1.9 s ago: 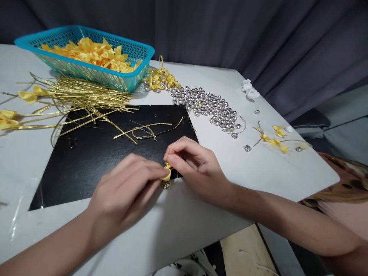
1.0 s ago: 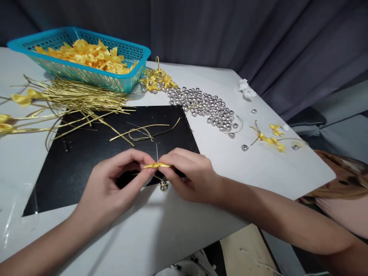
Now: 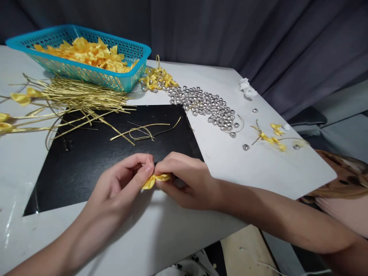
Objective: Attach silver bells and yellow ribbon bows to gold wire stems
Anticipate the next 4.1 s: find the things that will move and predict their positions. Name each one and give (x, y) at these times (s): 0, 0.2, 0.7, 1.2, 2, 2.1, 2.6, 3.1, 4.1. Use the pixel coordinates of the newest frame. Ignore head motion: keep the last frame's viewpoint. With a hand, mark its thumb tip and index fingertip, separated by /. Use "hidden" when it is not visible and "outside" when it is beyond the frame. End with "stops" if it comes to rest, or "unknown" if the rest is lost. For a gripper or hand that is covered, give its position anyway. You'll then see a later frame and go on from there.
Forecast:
yellow ribbon bow: (155, 179) (154, 180) (152, 181) (150, 183) (160, 164) (163, 171) (172, 177) (158, 153) (166, 159)
sewing needle: (149, 154) hidden hidden hidden (163, 140) (161, 145) hidden hidden hidden
left hand: (158, 163)/(157, 171) (156, 163)/(154, 171) (152, 160)/(150, 164) unknown
right hand: (158, 179)/(153, 182) (156, 180)/(156, 184) (155, 181)/(154, 188) (158, 181)/(152, 187) (160, 153)/(163, 157) (162, 152)/(165, 159) (164, 155)/(169, 162) (159, 160)/(162, 158) (161, 164)/(166, 163)

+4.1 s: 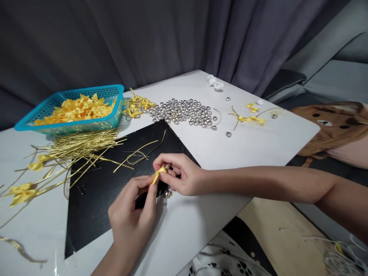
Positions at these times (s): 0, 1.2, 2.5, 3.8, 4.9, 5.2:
yellow ribbon bow: (159, 172) (159, 168) (160, 181) (153, 174) (150, 173) (153, 178)
thin gold cord: hidden (169, 180) (167, 188) (163, 186) stops
left hand: (154, 184)/(158, 181) (155, 169)/(155, 169) (164, 170)/(160, 172) (161, 167)/(157, 169) (153, 174)/(153, 172) (157, 178)/(153, 177)
right hand: (157, 178)/(159, 176) (153, 157)/(156, 164) (155, 160)/(159, 170) (161, 168)/(151, 164) (163, 168)/(154, 167) (164, 172)/(158, 174)

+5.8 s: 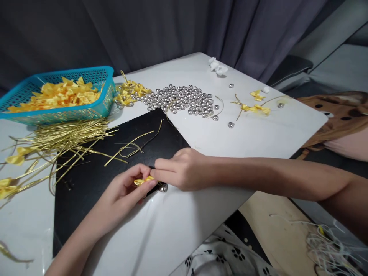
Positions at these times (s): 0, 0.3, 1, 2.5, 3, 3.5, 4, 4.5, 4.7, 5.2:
yellow ribbon bow: (144, 180) (144, 175) (146, 165) (154, 170) (151, 180) (150, 179) stops
sewing needle: hidden hidden hidden (146, 159) (139, 159) (138, 161) (136, 160) (136, 162) (136, 163) hidden
left hand: (158, 176)/(150, 187) (151, 175)/(144, 179) (151, 169)/(148, 164) (154, 174)/(152, 175) (145, 173)/(149, 168) (148, 169)/(152, 172) (148, 167)/(149, 172) stops
right hand: (159, 174)/(156, 172) (160, 166)/(155, 168) (150, 170)/(149, 162) (157, 164)/(155, 174) (159, 170)/(150, 179) (153, 178)/(152, 177) (152, 175)/(148, 177) (152, 176)/(146, 180) (152, 179)/(148, 180) (152, 175)/(148, 179)

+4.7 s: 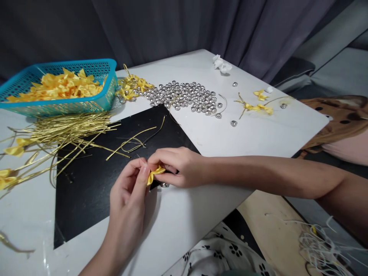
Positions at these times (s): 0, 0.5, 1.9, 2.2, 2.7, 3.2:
yellow ribbon bow: (154, 174) (155, 172) (157, 168) (154, 163) (156, 164) (151, 165)
left hand: (151, 162)/(153, 166) (149, 161)/(151, 166) (152, 176)/(148, 187) (149, 174)/(144, 187) (153, 180)/(155, 193) (149, 174)/(148, 184)
right hand: (155, 174)/(151, 174) (155, 170)/(151, 173) (162, 163)/(160, 168) (154, 171)/(162, 165) (160, 168)/(161, 172) (160, 163)/(148, 164)

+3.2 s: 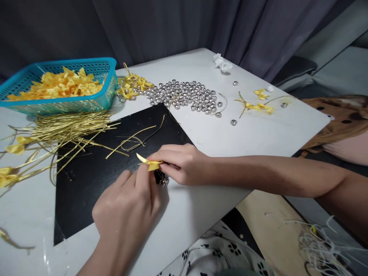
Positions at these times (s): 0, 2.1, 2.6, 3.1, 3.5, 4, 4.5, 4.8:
yellow ribbon bow: (150, 163) (168, 131) (170, 132) (169, 134) (169, 134) (169, 134) (175, 134) (166, 153)
silver bell: (164, 181) (174, 133) (176, 132) (172, 131) (172, 131) (172, 131) (166, 143) (162, 152)
thin gold cord: (160, 176) (180, 166) (179, 165) (181, 165) (175, 145) (175, 144) (179, 138) (182, 133)
sewing needle: hidden hidden hidden hidden hidden hidden (203, 17) (221, 13)
right hand: (160, 162)/(148, 162) (170, 130)/(169, 131) (171, 130)/(169, 132) (170, 128)/(162, 122) (155, 194)/(153, 194) (157, 177)/(149, 179) (205, 39)/(210, 43) (222, 24)/(229, 33)

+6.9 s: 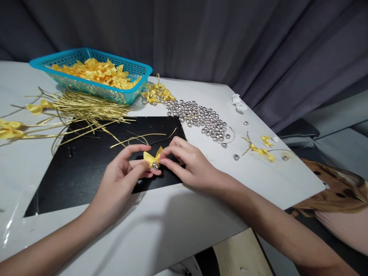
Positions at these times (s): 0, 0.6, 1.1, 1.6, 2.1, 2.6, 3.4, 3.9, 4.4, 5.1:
yellow ribbon bow: (154, 159) (155, 159) (155, 160) (157, 166) (162, 166) (159, 166) (157, 159) (157, 162) stops
silver bell: (155, 166) (156, 167) (159, 156) (159, 161) (160, 160) (162, 162) (161, 157) (163, 157) (161, 163) (160, 164)
thin gold cord: hidden (179, 162) (179, 166) (179, 170) (179, 175) (143, 166) (144, 160) (147, 161) (143, 160) (171, 162)
left hand: (152, 158)/(149, 149) (155, 158)/(150, 148) (157, 159)/(150, 151) (156, 160)/(151, 155) (166, 168)/(158, 166) (161, 167)/(150, 167) (160, 162)/(155, 157) (158, 163)/(153, 162) (155, 162)/(147, 161) (155, 162)/(149, 160)
right hand: (162, 159)/(161, 162) (174, 138)/(179, 143) (163, 159)/(159, 156) (154, 166)/(160, 164) (156, 163)/(163, 162) (158, 165)/(162, 169) (154, 162)/(158, 164) (156, 162)/(161, 164) (156, 165)/(160, 169) (167, 166)/(172, 161)

